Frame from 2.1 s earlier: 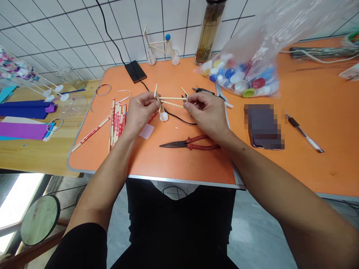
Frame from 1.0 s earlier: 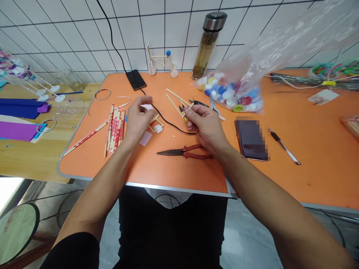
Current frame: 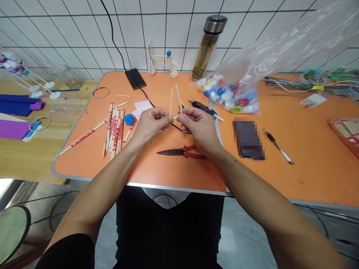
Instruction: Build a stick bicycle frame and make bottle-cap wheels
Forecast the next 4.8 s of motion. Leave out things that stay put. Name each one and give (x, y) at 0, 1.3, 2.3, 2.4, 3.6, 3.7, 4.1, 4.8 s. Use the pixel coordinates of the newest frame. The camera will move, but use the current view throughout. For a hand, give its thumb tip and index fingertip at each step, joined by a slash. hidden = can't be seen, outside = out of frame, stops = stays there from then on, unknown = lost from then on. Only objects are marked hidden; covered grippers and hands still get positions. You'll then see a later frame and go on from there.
triangular wooden stick frame: (176, 105) (155, 99) (165, 103) (168, 106) (159, 100) (160, 101) (164, 102) (168, 107)
red-handled needle-nose pliers: (184, 152) (188, 151) (180, 112) (175, 116) (187, 110) (185, 111) (187, 110) (188, 112)
left hand: (177, 117)/(170, 118) (154, 96)/(149, 102) (160, 102)/(156, 107) (163, 105)/(159, 110) (152, 98)/(151, 103) (154, 97)/(152, 102) (158, 101)/(159, 105) (165, 109)/(165, 110)
right hand: (177, 114)/(179, 114) (190, 155)/(185, 148) (176, 121)/(169, 124) (174, 123)/(166, 131) (183, 121)/(181, 124) (182, 122)/(181, 125) (184, 122)/(185, 126) (185, 122)/(186, 126)

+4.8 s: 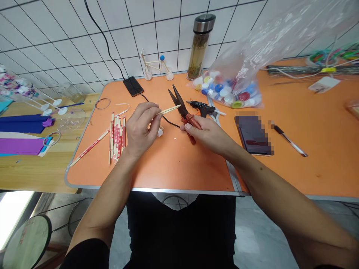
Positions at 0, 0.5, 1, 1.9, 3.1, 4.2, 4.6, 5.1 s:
triangular wooden stick frame: (164, 112) (164, 115) (164, 118) (163, 120) (159, 117) (149, 109) (153, 110) (139, 105)
left hand: (161, 115)/(161, 115) (168, 119)/(168, 116) (165, 118)/(167, 119) (164, 117)/(166, 118) (161, 115)/(162, 113) (161, 108)/(158, 112) (166, 110)/(160, 115) (151, 106)/(147, 110)
right hand: (183, 125)/(185, 128) (183, 125)/(181, 127) (180, 127)/(176, 127) (181, 126)/(179, 129) (176, 122)/(178, 125) (179, 121)/(180, 129) (177, 123)/(176, 125) (183, 125)/(186, 130)

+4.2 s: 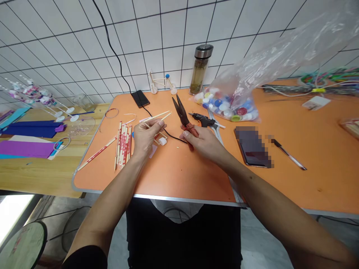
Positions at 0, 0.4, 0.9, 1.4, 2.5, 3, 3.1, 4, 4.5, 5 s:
triangular wooden stick frame: (156, 120) (159, 121) (148, 116) (144, 114) (158, 120) (168, 118) (180, 110) (182, 113) (185, 114) (182, 116)
red-handled needle-nose pliers: (186, 123) (184, 124) (188, 124) (188, 147) (188, 161) stops
left hand: (167, 120)/(163, 123) (171, 122)/(165, 125) (158, 118)/(154, 120) (154, 115)/(150, 118) (167, 121)/(163, 124) (180, 131)/(170, 117) (181, 131)/(171, 116) (177, 126)/(171, 129) (174, 129)/(171, 129) (173, 131)/(170, 131)
right hand: (183, 132)/(183, 138) (181, 133)/(179, 135) (186, 135)/(188, 140) (191, 156)/(191, 155) (172, 125)/(163, 121) (178, 118)/(172, 117) (184, 110)/(180, 108) (174, 121)/(177, 119) (177, 119)/(181, 120) (175, 122)/(179, 123)

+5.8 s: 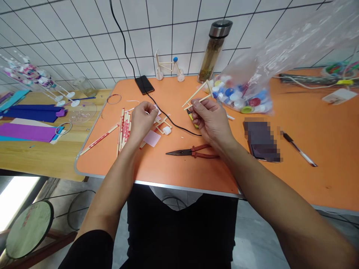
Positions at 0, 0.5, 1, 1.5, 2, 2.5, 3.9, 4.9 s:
triangular wooden stick frame: (200, 95) (198, 98) (194, 101) (193, 102) (185, 107) (180, 111) (181, 111) (188, 101)
stick fork with white bottle-cap wheel: (162, 124) (162, 124) (162, 124) (163, 126) (168, 119) (166, 105) (168, 108) (164, 110)
left hand: (156, 112)/(156, 112) (145, 116)/(148, 115) (149, 120)/(151, 118) (150, 120)/(153, 118) (159, 111)/(162, 103) (161, 96)/(162, 89) (170, 111)/(168, 109) (169, 110)/(164, 108)
right hand: (192, 100)/(193, 105) (190, 101)/(193, 110) (187, 105)/(189, 111) (187, 105)/(187, 111) (182, 112)/(180, 115) (173, 118)/(171, 117) (176, 116)/(175, 118) (182, 106)/(183, 110)

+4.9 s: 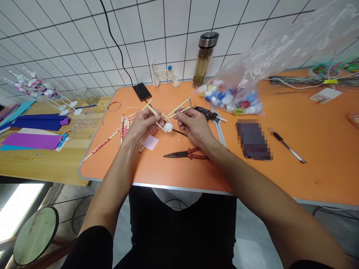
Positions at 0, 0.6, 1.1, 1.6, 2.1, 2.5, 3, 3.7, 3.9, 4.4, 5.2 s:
triangular wooden stick frame: (181, 108) (178, 110) (176, 116) (175, 113) (176, 112) (176, 114) (176, 118) (185, 114) (185, 113) (177, 113) (177, 114)
left hand: (164, 117)/(160, 115) (172, 120)/(166, 117) (168, 119)/(163, 118) (164, 118)/(160, 116) (165, 118)/(162, 116) (164, 118)/(162, 114) (164, 120)/(162, 117) (161, 119)/(159, 116) (162, 118)/(159, 116) (162, 118)/(159, 119) (163, 121)/(161, 118)
right hand: (175, 113)/(177, 116) (173, 115)/(172, 114) (172, 117)/(174, 113) (176, 112)/(177, 114) (177, 110)/(178, 112) (178, 108)/(186, 104) (181, 112)/(179, 109) (190, 110)/(191, 109) (189, 110)/(191, 109) (181, 113)/(187, 113) (179, 115)/(184, 112)

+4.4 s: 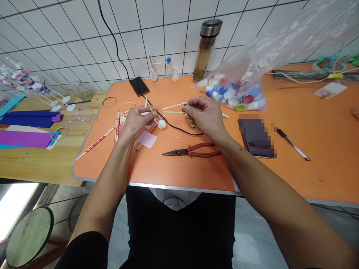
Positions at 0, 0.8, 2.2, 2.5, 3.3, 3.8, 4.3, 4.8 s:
right hand: (180, 108)/(186, 108) (178, 111)/(184, 108) (178, 113)/(179, 114) stops

